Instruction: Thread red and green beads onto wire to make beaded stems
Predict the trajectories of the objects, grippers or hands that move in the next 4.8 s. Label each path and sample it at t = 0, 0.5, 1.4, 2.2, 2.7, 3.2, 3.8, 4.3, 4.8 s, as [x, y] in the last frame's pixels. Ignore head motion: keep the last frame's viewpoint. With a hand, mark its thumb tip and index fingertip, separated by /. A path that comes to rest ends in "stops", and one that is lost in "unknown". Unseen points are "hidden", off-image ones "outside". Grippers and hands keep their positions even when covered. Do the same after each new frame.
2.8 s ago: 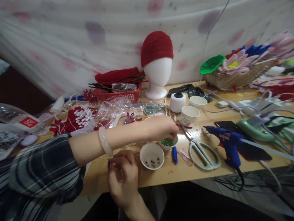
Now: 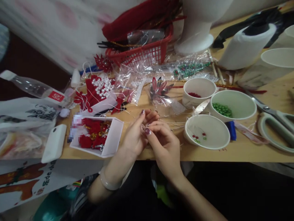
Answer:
thin white wire: [144, 128] [142, 132] hidden [145, 143] [157, 136] [155, 136] [153, 137] [153, 132] [153, 132]
green bead: hidden hidden hidden hidden [152, 126] [154, 131] [152, 136] hidden hidden
left hand: [145, 112]/[149, 112] [145, 115]/[153, 116] [235, 104]/[235, 113] [253, 75]/[235, 86] [156, 118]/[158, 126] [158, 126]/[160, 133] [154, 129]/[160, 135] [152, 129]/[149, 129] [151, 130]/[151, 133]
right hand: [148, 129]/[145, 133] [145, 132]/[143, 137] [143, 138]/[142, 144] [146, 144]/[146, 151] [158, 140]/[156, 147] [155, 138]/[154, 144] [154, 137]/[154, 144] [158, 137]/[148, 134] [157, 140]/[146, 134]

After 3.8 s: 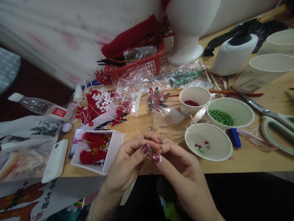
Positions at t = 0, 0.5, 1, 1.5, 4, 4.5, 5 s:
thin white wire: [152, 153] [152, 146] [153, 145] [146, 144] hidden hidden hidden
left hand: [152, 144]/[159, 150] [151, 143]/[148, 143] [150, 144]/[150, 147] [141, 146]/[146, 147] [181, 83]/[180, 78] [183, 83]/[181, 79] [153, 76]/[147, 105]
right hand: [153, 153]/[153, 160] [157, 151]/[147, 150] [157, 154]/[145, 148] [154, 153]/[143, 146] unknown

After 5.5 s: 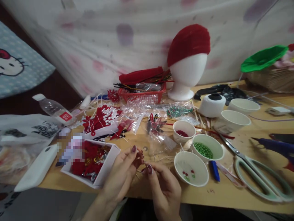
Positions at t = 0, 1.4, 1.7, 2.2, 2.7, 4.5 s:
thin white wire: [143, 169] [145, 166] [145, 165] [145, 165] [141, 162] [133, 158]
small silver bead cap: [137, 151] [144, 163] [144, 162] [144, 162] hidden hidden
left hand: [140, 146]/[139, 150] [145, 158]/[144, 160] [145, 158]/[143, 162] [144, 159]/[143, 160] [141, 159]/[139, 158] unknown
right hand: [149, 170]/[144, 166] [146, 167]/[145, 177] [146, 167]/[145, 177] [146, 165]/[145, 175] [143, 167]/[137, 161] [149, 167]/[145, 162]

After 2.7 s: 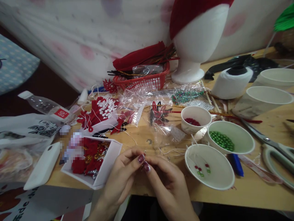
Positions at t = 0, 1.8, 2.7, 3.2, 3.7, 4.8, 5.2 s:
thin white wire: [145, 160] [135, 156] [163, 170] hidden hidden [154, 170] [155, 165]
right hand: [147, 166]/[140, 160] [154, 165]/[149, 161] [168, 173]/[154, 178] [141, 172]/[138, 179] [139, 174]/[140, 180] [158, 177]/[152, 186] [157, 174]/[151, 179]

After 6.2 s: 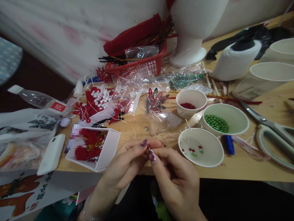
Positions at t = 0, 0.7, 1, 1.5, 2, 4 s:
thin white wire: [150, 150] [148, 150] [148, 150] [148, 148] [144, 147] [120, 142]
left hand: [151, 143]/[157, 145] [149, 142]/[149, 145] [150, 144]/[150, 146] [146, 144]/[147, 146] [141, 150]/[146, 151] [63, 150]/[61, 151]
right hand: [153, 156]/[147, 162] [151, 155]/[145, 159] [151, 155]/[145, 159] [149, 155]/[141, 152] [146, 154]/[138, 153] [145, 153]/[141, 153]

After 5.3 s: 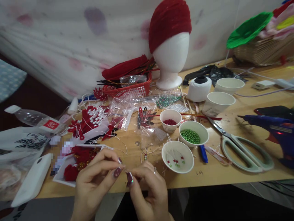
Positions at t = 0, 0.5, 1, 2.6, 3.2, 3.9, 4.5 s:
thin white wire: [125, 171] [129, 162] [133, 160] [131, 159] [131, 159] [131, 158] [138, 161]
clear plastic bead bag: [122, 112] [122, 112] [122, 112] hidden [127, 123] [123, 120] [123, 120]
right hand: [133, 176]/[127, 183] [133, 166]/[128, 168] [135, 162]/[132, 165] [134, 161]/[129, 167] [134, 161]/[129, 168] [133, 161]/[129, 168] [139, 167]/[134, 166]

